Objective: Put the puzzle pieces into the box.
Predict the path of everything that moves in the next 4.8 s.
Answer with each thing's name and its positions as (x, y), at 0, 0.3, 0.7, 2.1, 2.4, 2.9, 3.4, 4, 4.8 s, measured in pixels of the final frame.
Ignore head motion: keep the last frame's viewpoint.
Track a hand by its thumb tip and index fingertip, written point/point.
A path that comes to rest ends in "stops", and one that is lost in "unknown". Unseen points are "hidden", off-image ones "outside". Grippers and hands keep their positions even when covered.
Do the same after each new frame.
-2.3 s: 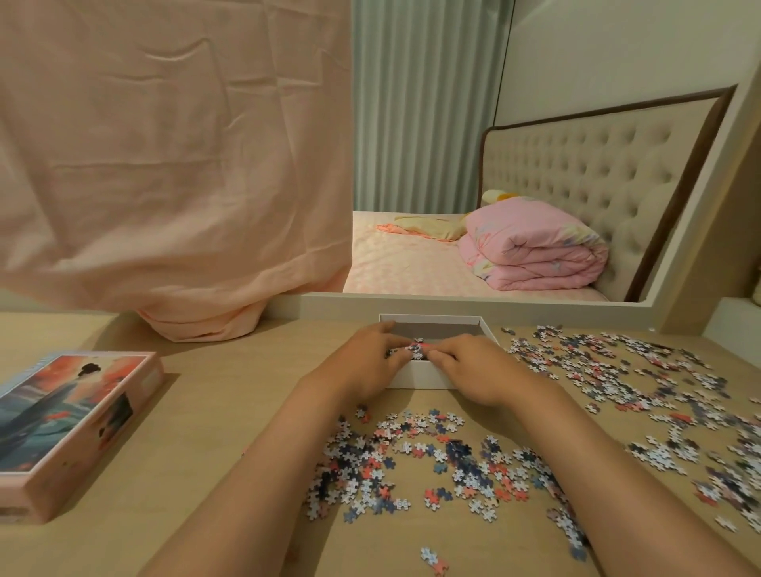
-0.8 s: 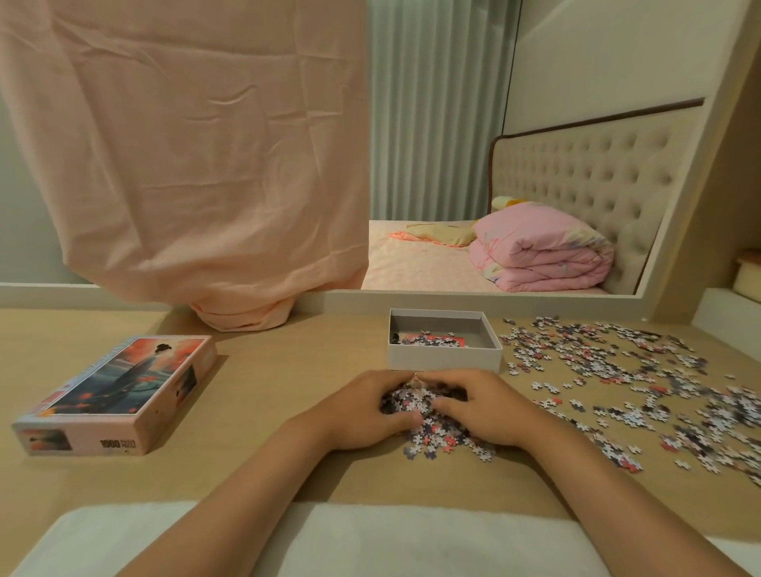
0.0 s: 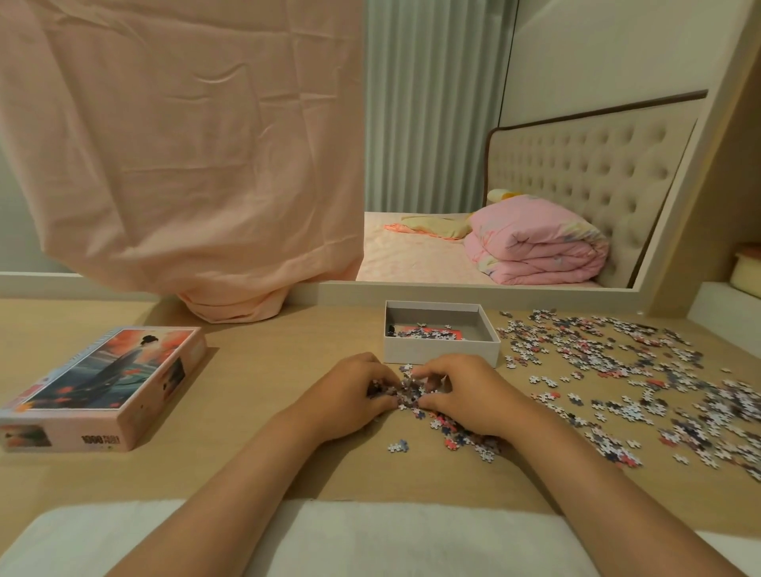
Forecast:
handful of puzzle pieces: (408, 389) (406, 381) (426, 302) hidden hidden hidden hidden hidden hidden
handful of puzzle pieces: hidden hidden (409, 396) (390, 399) (394, 392) (399, 391) (429, 303) hidden hidden
handful of puzzle pieces: hidden hidden hidden hidden hidden hidden hidden (430, 411) (448, 413)
left hand: (401, 397)/(403, 380) (400, 380)/(404, 366) (423, 306)/(420, 304) (381, 415)/(375, 369) (387, 400)/(388, 382) (393, 401)/(398, 382) (417, 310)/(417, 295) (416, 330)/(418, 325) (425, 405)/(420, 376)
right hand: (414, 399)/(408, 369) (414, 389)/(414, 375) (440, 308)/(443, 312) (400, 408)/(400, 369) (396, 403)/(395, 374) (398, 400)/(401, 385) (437, 311)/(441, 303) (440, 325)/(428, 323) (503, 383)/(479, 396)

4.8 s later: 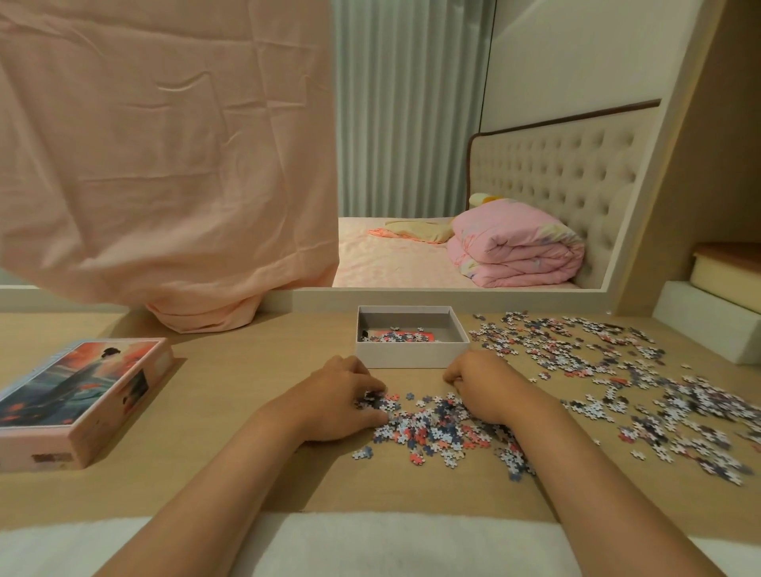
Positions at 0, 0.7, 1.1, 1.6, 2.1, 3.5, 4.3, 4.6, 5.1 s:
handful of puzzle pieces: (416, 418) (395, 409) (392, 407) (395, 309) hidden hidden hidden hidden hidden
handful of puzzle pieces: hidden hidden hidden hidden (392, 415) (357, 421) (385, 425) (381, 415) (384, 404)
left hand: (391, 410)/(389, 382) (388, 411)/(391, 391) (388, 407)/(390, 393) (386, 318)/(388, 317) (389, 332)/(391, 326) (327, 416)/(340, 398) (372, 439)/(375, 402) (380, 427)/(380, 396) (380, 413)/(373, 401)
right hand: (470, 386)/(448, 399) (403, 420)/(400, 391) (400, 408)/(393, 398) (414, 319)/(408, 317) (411, 318)/(405, 321) (343, 451)/(346, 387) (383, 467)/(378, 391) (384, 431)/(376, 394) (393, 411)/(393, 402)

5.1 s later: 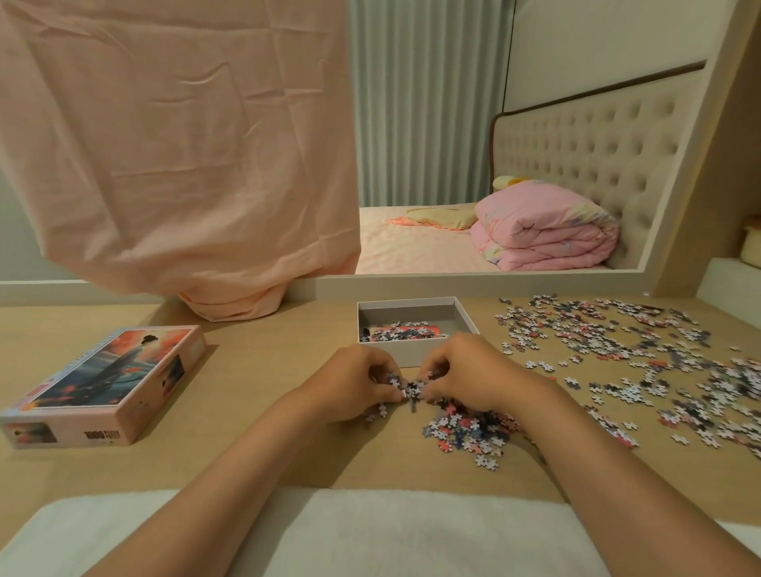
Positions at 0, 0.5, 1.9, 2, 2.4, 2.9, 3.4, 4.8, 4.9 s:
handful of puzzle pieces: (409, 388) (403, 310) hidden hidden hidden hidden hidden hidden hidden
handful of puzzle pieces: hidden (465, 420) (465, 420) (465, 420) (481, 412) (469, 404) (440, 398) (418, 326) hidden
left hand: (405, 395)/(399, 384) (395, 315)/(397, 308) (402, 319)/(404, 306) (414, 313)/(418, 303) (496, 440)/(469, 375) (464, 418)/(465, 389) (443, 422)/(436, 378) (405, 321)/(410, 320) (405, 319)/(410, 314)
right hand: (418, 393)/(418, 385) (411, 299)/(407, 294) (438, 307)/(420, 313) (457, 322)/(433, 333) (488, 383)/(456, 394) (481, 430)/(464, 376) (442, 419)/(447, 372) (427, 311)/(413, 308) (433, 308)/(411, 307)

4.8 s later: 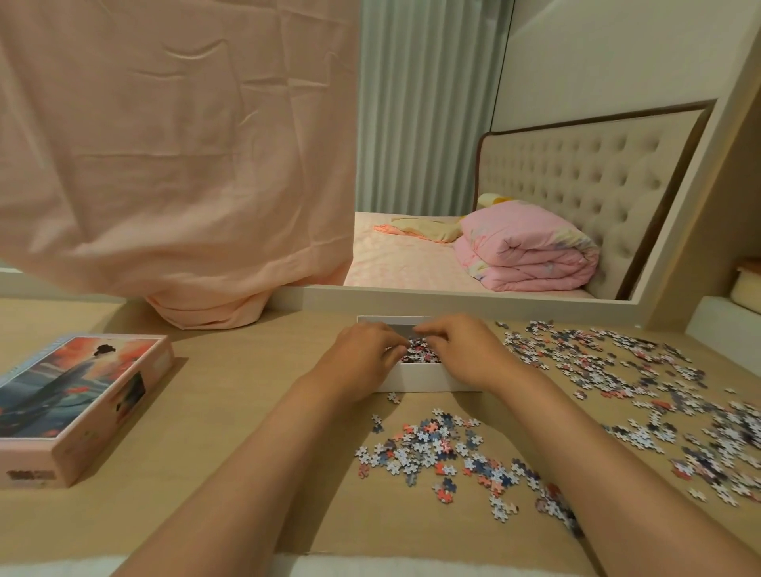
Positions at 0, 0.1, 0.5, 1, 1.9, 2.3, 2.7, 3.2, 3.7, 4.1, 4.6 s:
handful of puzzle pieces: (422, 444) (422, 444) (422, 444) (421, 446) (413, 438) (417, 435) (418, 427) (413, 318) (410, 350) hidden hidden
left hand: (406, 345)/(410, 344) (407, 344)/(410, 337) (383, 401)/(387, 392) (393, 447)/(397, 414) (400, 447)/(405, 424) (416, 447)/(418, 425) (407, 434)/(407, 427) (410, 321)/(411, 320) (396, 347)/(398, 354) (406, 340)/(411, 339) (436, 442)/(437, 412)
right hand: (430, 336)/(414, 330) (438, 333)/(413, 330) (431, 407)/(386, 414) (434, 458)/(432, 395) (396, 455)/(406, 408) (405, 450)/(412, 433) (419, 431)/(415, 419) (421, 324)/(420, 319) (422, 340)/(409, 337) (439, 347)/(421, 345) (454, 419)/(428, 410)

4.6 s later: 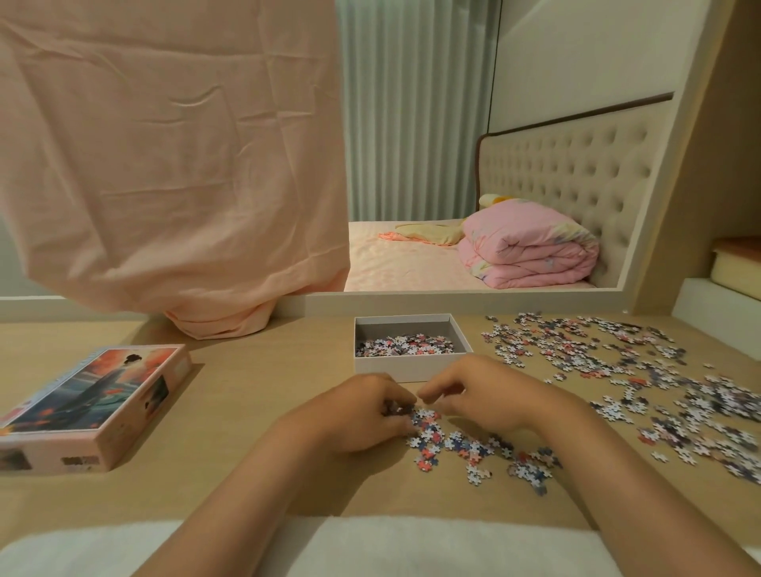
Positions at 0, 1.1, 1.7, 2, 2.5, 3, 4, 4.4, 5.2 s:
handful of puzzle pieces: (428, 426) (419, 419) (426, 385) (419, 322) (396, 346) hidden hidden hidden hidden
left hand: (419, 421)/(421, 396) (412, 425)/(416, 409) (406, 393)/(409, 388) (388, 336)/(396, 327) (393, 345)/(396, 337) (402, 365)/(406, 340) (397, 445)/(407, 409) (383, 438)/(389, 411) (399, 422)/(400, 409)
right hand: (434, 400)/(411, 393) (422, 431)/(415, 402) (432, 397)/(419, 384) (427, 329)/(418, 308) (404, 339)/(398, 342) (425, 369)/(407, 353) (448, 459)/(432, 414) (432, 446)/(427, 410) (412, 424)/(409, 414)

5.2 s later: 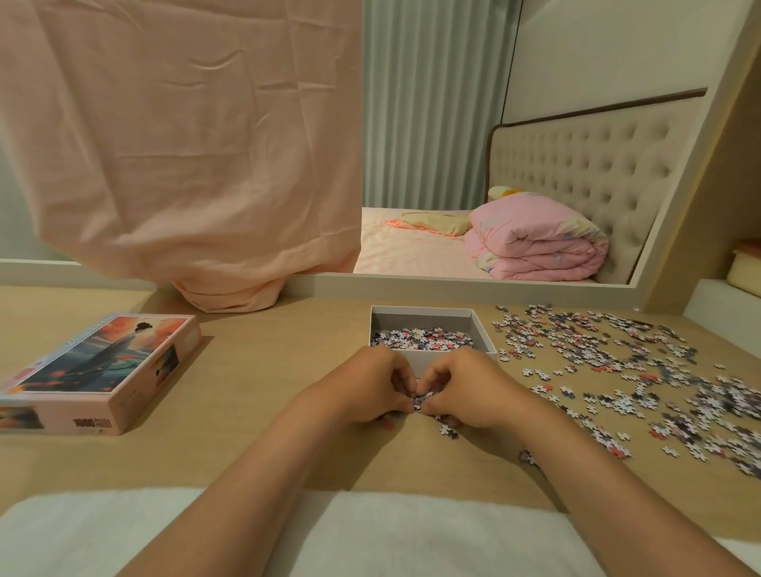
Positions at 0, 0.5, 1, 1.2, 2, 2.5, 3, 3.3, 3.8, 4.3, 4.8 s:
handful of puzzle pieces: (420, 400) (416, 308) (416, 336) hidden hidden hidden hidden hidden hidden hidden hidden
handful of puzzle pieces: hidden (407, 403) (407, 403) (407, 403) (425, 409) (420, 404) (421, 386) (422, 305) (426, 336) hidden hidden
left hand: (410, 403)/(412, 390) (412, 311)/(412, 305) (402, 334)/(405, 334) (395, 404)/(401, 389) (415, 414)/(421, 388) (418, 415)/(420, 397) (419, 395)/(417, 386) (426, 312)/(420, 306) (406, 342)/(417, 339) (418, 408)/(432, 401) (419, 411)/(428, 403)
right hand: (423, 406)/(421, 397) (418, 312)/(414, 306) (427, 326)/(412, 325) (416, 383)/(398, 379) (433, 423)/(427, 401) (416, 417)/(414, 397) (422, 398)/(425, 389) (420, 312)/(426, 307) (436, 319)/(425, 316) (439, 399)/(420, 401) (423, 420)/(421, 399)

